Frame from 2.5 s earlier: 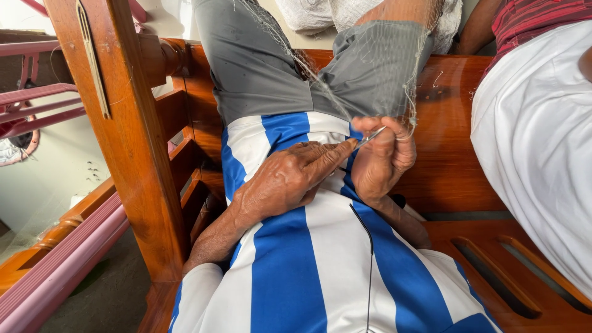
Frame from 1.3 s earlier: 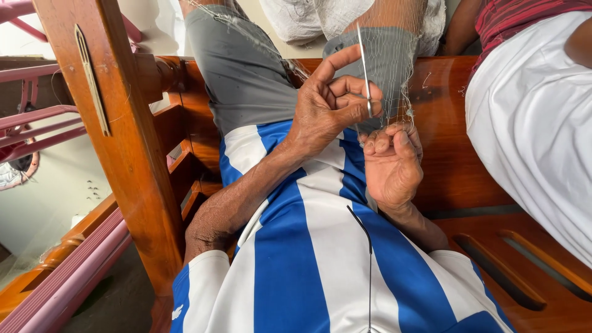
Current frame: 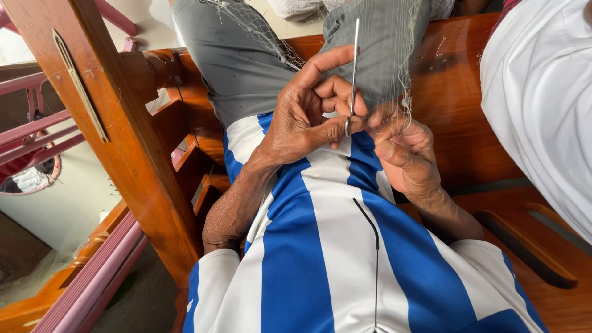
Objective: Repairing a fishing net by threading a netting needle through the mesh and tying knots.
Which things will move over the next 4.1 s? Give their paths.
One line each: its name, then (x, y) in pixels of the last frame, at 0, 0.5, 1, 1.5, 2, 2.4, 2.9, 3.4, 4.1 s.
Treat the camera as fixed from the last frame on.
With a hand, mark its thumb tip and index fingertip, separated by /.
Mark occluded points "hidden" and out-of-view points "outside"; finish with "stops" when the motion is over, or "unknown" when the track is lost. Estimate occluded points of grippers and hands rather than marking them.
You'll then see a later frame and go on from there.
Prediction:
small metal scissors: (353, 81) (341, 121) (363, 171) (367, 160) (365, 156) stops
left hand: (361, 122)/(353, 52) (337, 147)/(340, 100) (354, 206)/(374, 162) (357, 194)/(374, 153) (357, 189)/(374, 150) (356, 187)/(373, 148) (355, 183)/(373, 147) stops
right hand: (382, 148)/(379, 145) (379, 148)/(380, 147) (369, 142)/(375, 138) (368, 134)/(375, 132) (366, 131)/(371, 128) (364, 129)/(371, 127) (364, 130)/(371, 126) (364, 129)/(372, 127) (370, 125)/(374, 121)

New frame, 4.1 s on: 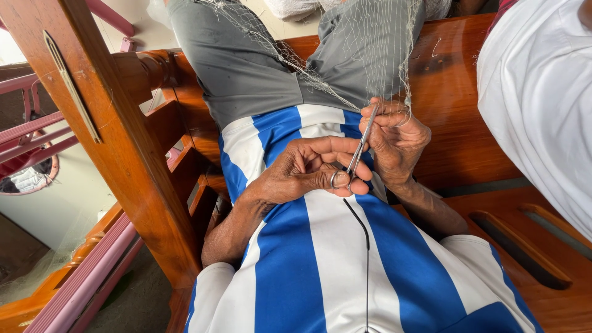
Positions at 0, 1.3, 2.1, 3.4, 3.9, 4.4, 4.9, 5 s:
small metal scissors: (358, 153) (356, 147) (328, 141) (357, 173) (354, 171) (356, 170) (359, 166) (360, 166)
left hand: (347, 182)/(368, 147) (343, 177)/(363, 145) (325, 157)/(331, 123) (327, 202)/(361, 176) (325, 200)/(361, 176) (327, 198)/(361, 173) (334, 193)/(364, 169) (334, 190)/(364, 167)
right hand: (365, 124)/(369, 120) (363, 123)/(368, 121) (357, 130)/(366, 124) (384, 149)/(397, 146) (382, 152)/(396, 149) (382, 150)/(395, 148) stops

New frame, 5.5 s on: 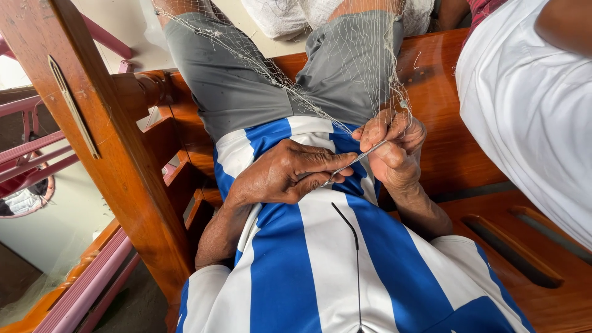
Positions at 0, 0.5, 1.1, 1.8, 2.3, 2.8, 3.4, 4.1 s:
small metal scissors: (354, 161) (292, 61) (319, 43) (279, 62) (270, 60) (270, 56) (270, 61) (308, 91)
white mesh fishing net: (358, 72) (353, 63) (359, 47) (349, 68) stops
left hand: (331, 177)/(356, 158) (310, 94)/(297, 56) (336, 75)/(325, 40) (298, 87)/(280, 58) (287, 82)/(271, 48) (286, 74)/(271, 45) (290, 86)/(271, 60) (321, 116)/(307, 80)
right hand: (373, 146)/(386, 145) (376, 150)/(389, 148) (371, 142)/(377, 144) (375, 124)/(372, 120) (405, 123)/(386, 94) (387, 127)/(378, 100) (385, 128)/(371, 105) (392, 129)/(382, 104)

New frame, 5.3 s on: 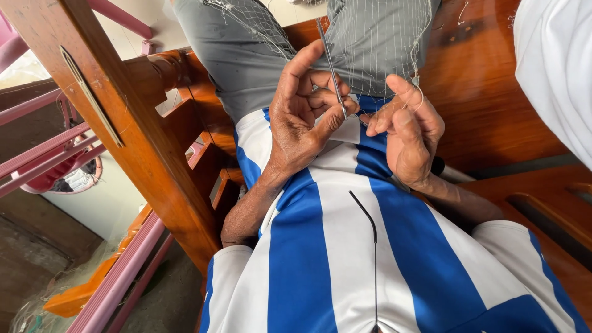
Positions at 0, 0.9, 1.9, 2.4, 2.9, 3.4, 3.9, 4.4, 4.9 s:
left hand: (347, 105)/(317, 47) (352, 107)/(328, 49) (354, 105)/(338, 53) (354, 101)/(333, 51) (358, 101)/(339, 52) (349, 92)/(334, 51) (354, 93)/(338, 54) (356, 95)/(336, 47) (356, 96)/(333, 42)
right hand: (402, 114)/(392, 78) (382, 114)/(384, 80) (374, 108)/(382, 77) (371, 118)/(387, 79) (365, 121)/(384, 82) (415, 105)/(398, 75) (412, 107)/(392, 79) (417, 107)/(398, 78) (418, 105)/(400, 75)

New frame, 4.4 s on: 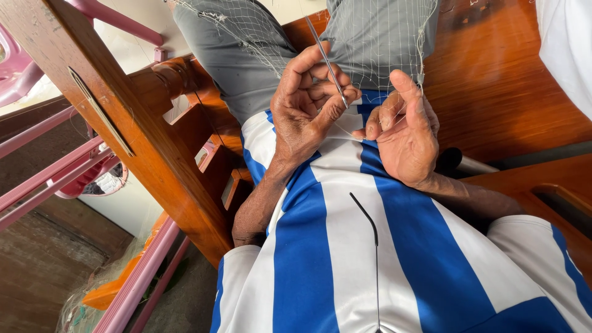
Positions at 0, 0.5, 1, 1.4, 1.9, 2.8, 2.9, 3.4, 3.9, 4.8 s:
small metal scissors: (327, 64) (328, 64) (325, 64) (329, 72) (325, 72) (294, 72) (292, 64) (283, 66) (301, 66) (38, 31)
white mesh fishing net: (372, 48) (373, 46) (372, 44) (371, 45) (370, 39) (351, 31) (353, 28) (350, 13) outside outside
left hand: (349, 95)/(325, 48) (349, 96)/(322, 43) (349, 95)/(325, 45) (352, 104)/(331, 54) (346, 103)/(326, 52) (322, 98)/(292, 48) (325, 93)/(295, 44) (304, 80)/(278, 38) (316, 83)/(296, 46) (64, 83)/(49, 72)
right hand: (417, 102)/(396, 73) (418, 101)/(398, 70) (415, 98)/(396, 67) (382, 113)/(389, 68) (403, 93)/(394, 58) (388, 95)/(380, 53) (383, 97)/(378, 54) (359, 76)/(333, 63) (368, 69)/(365, 75) (359, 53)/(357, 44)

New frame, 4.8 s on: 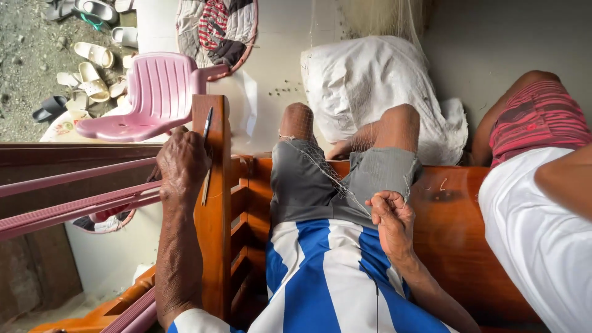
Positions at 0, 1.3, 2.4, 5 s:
white mesh fishing net: (365, 166) (426, 19) outside outside
left hand: (201, 156)/(196, 148) outside outside outside
right hand: (376, 200)/(376, 195) (444, 33)/(443, 35) outside outside

